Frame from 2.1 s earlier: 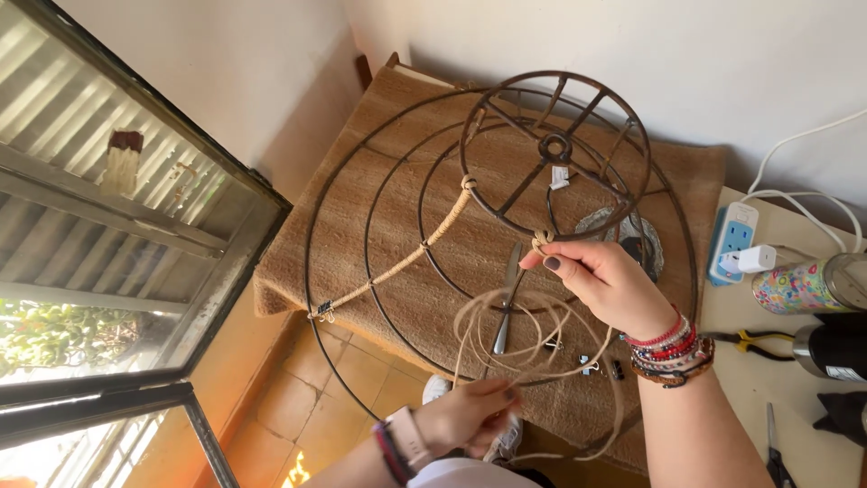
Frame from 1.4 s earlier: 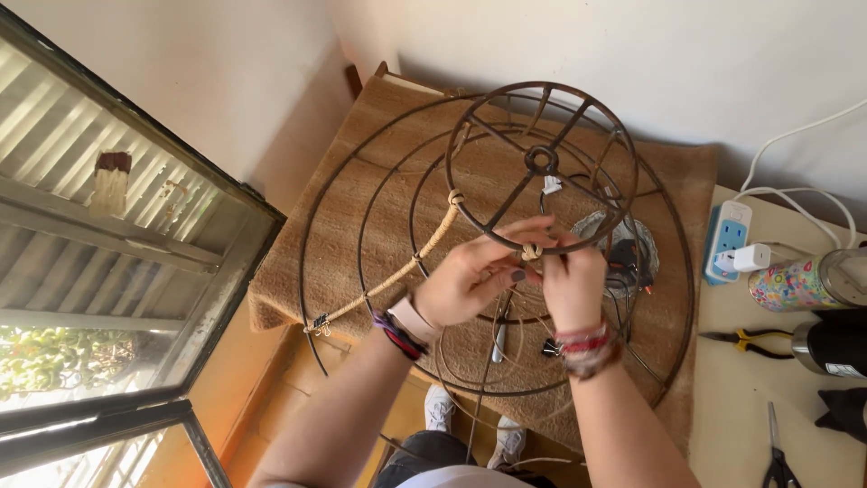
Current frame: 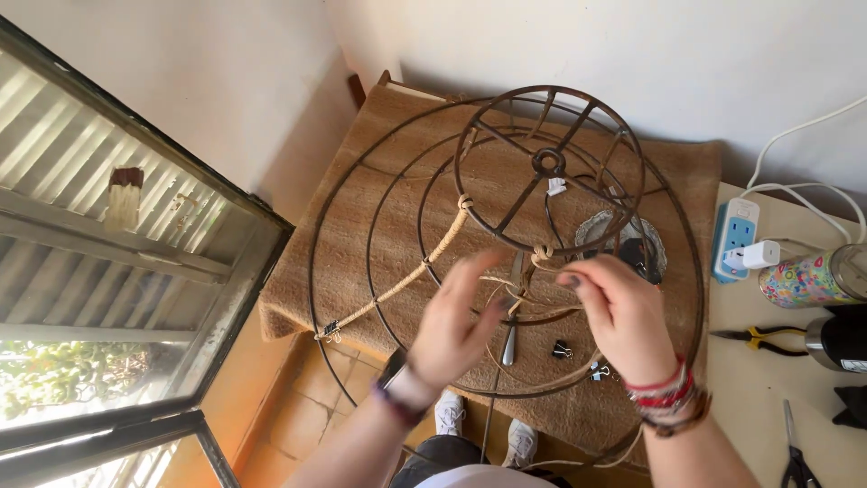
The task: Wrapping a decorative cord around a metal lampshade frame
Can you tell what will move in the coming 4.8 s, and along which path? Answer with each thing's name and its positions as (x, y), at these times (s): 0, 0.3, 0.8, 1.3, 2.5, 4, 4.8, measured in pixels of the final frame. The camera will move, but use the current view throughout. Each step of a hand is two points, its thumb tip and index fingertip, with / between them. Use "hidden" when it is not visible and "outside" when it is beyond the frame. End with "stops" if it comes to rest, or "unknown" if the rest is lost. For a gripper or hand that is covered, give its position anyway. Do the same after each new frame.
left hand: (500, 298)/(501, 262) (540, 272)/(570, 234) (542, 378)/(545, 378) (507, 385)/(529, 377) (514, 374)/(538, 359) (531, 275)/(535, 228) (569, 412)/(565, 361)
right hand: (575, 274)/(561, 272) (545, 231)/(536, 244) (553, 298)/(531, 281) (546, 281)/(530, 283) (554, 299)/(536, 282) (581, 273)/(566, 271) (550, 306)/(526, 278)

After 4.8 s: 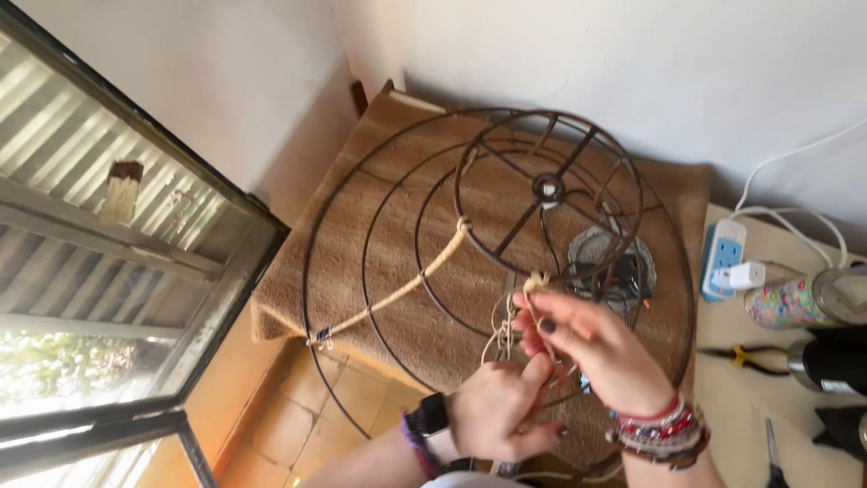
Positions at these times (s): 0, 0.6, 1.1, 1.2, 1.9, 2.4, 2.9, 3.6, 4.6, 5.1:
beige decorative cord: (512, 328) (511, 331) (551, 321) (570, 323) (579, 313) (544, 315) (514, 336) (549, 320) (510, 328) (432, 335)
black binder clip: (554, 367) (554, 367) (554, 367) (554, 367) (539, 361) (608, 342) (530, 289) stops
left hand: (559, 435)/(556, 383) (524, 299)/(553, 273) (525, 296)/(511, 301) (528, 296)/(518, 303) (526, 295)/(523, 302) (509, 299)/(516, 298) (510, 301)/(509, 313) (495, 337)/(484, 329) (462, 383)/(480, 359) (350, 386)/(358, 386)
right hand: (543, 328)/(521, 299) (531, 262)/(520, 261) (605, 343)/(599, 332) (637, 384)/(627, 377) (545, 366)/(543, 377) (619, 370)/(614, 353) (546, 295)/(550, 282) (604, 386)/(600, 374) (512, 432)/(497, 418) (557, 437)/(554, 421)

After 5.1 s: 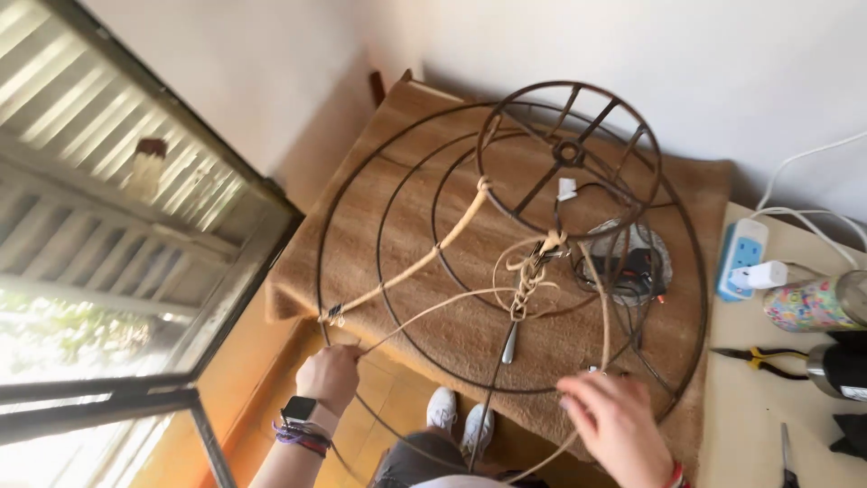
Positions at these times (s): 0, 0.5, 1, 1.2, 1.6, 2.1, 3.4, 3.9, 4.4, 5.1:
beige decorative cord: (440, 304) (451, 409) (536, 442) (538, 405) (531, 373) (543, 330) (483, 256) (498, 350) (540, 381) (542, 422)
left hand: (358, 351)/(366, 352) (467, 287)/(487, 270) (491, 286)/(479, 252) (493, 334)/(505, 346) (392, 318)/(400, 322) (486, 296)/(477, 238) (420, 265)/(437, 282) (404, 356)/(419, 346) (488, 301)/(493, 261) (487, 293)/(492, 283)
right hand: (562, 402)/(560, 388) (602, 349)/(618, 312) (606, 310)/(598, 271) (562, 348)/(568, 331) (607, 335)/(583, 339) (600, 319)/(585, 307) (578, 298)/(576, 282) (564, 343)/(541, 352) (582, 338)/(576, 333) (594, 328)/(585, 323)

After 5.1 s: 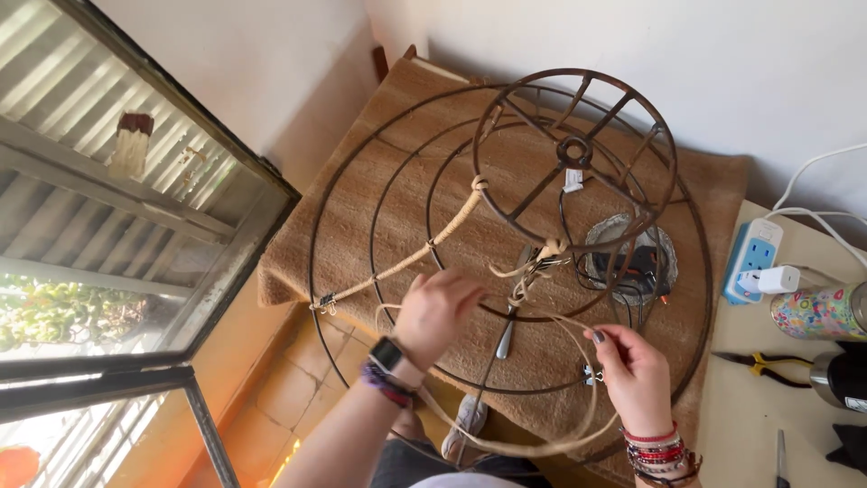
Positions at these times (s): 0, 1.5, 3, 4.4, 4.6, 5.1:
beige decorative cord: (535, 441) (508, 421) (531, 401) stops
cream-topped wooden table: (596, 285) (596, 285) (596, 285) (596, 285) (596, 285) (558, 291)
left hand: (485, 301)/(491, 291) (482, 303)/(479, 303) (578, 431)/(601, 412) (651, 469)/(636, 474) outside/(646, 486) (624, 447)/(607, 434)
right hand: (597, 342)/(588, 335) (581, 305)/(570, 311) (625, 423)/(616, 390) outside/(720, 475) outside/(760, 481) outside

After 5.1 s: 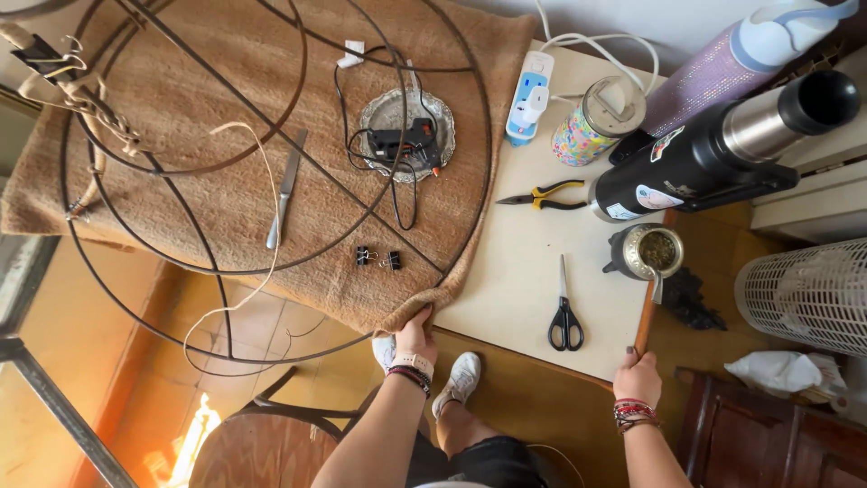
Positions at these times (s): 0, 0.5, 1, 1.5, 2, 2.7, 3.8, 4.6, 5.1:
beige decorative cord: (268, 264) (268, 264) (268, 264) (268, 264) (268, 264) (268, 264) (268, 264) (268, 264) (251, 174)
cream-topped wooden table: (366, 174) (371, 165) (369, 153) (369, 153) (369, 153) (317, 127) (298, 148) (256, 152) (256, 152)
left hand: (429, 305)/(418, 299) (426, 308)/(398, 318) (407, 309)/(417, 304) (64, 287)/(76, 268) outside outside/(16, 160) outside/(32, 211) (41, 180)/(38, 155) (86, 179)/(86, 170)
right hand: (635, 347)/(635, 360) (635, 349)/(638, 361) (526, 335)/(538, 297) (122, 342)/(74, 298) outside (6, 195)/outside (3, 206)/outside (141, 208)/(136, 177) (201, 203)/(167, 165)

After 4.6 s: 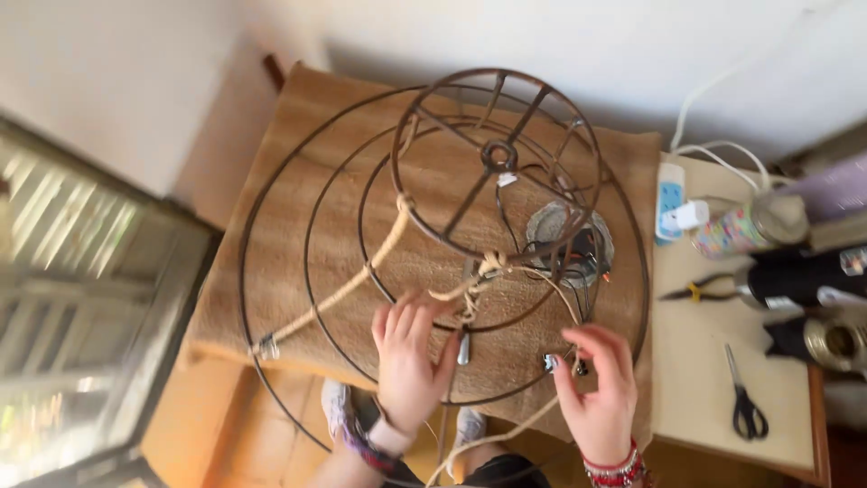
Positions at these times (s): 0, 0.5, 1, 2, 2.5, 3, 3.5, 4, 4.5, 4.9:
beige decorative cord: (555, 291) (519, 294) (480, 380) (522, 324) (443, 357) (436, 392) (497, 380) (492, 292) (506, 312) (514, 346)
left hand: (449, 332)/(450, 310) (453, 321)/(455, 313) (463, 460)/(492, 401) (383, 337)/(396, 310) (400, 444)/(422, 456) (376, 441)/(363, 445) (371, 372)/(384, 369) (454, 316)/(458, 302) (372, 379)/(359, 396) (418, 354)/(422, 318)
right hand: (557, 354)/(565, 329) (557, 336)/(536, 305) (456, 438)/(452, 390) (534, 368)/(527, 351) (455, 352)/(429, 344) (428, 396)/(405, 386) (502, 397)/(520, 368) (511, 291)/(504, 284) (544, 339)/(526, 343) (541, 323)/(530, 321)

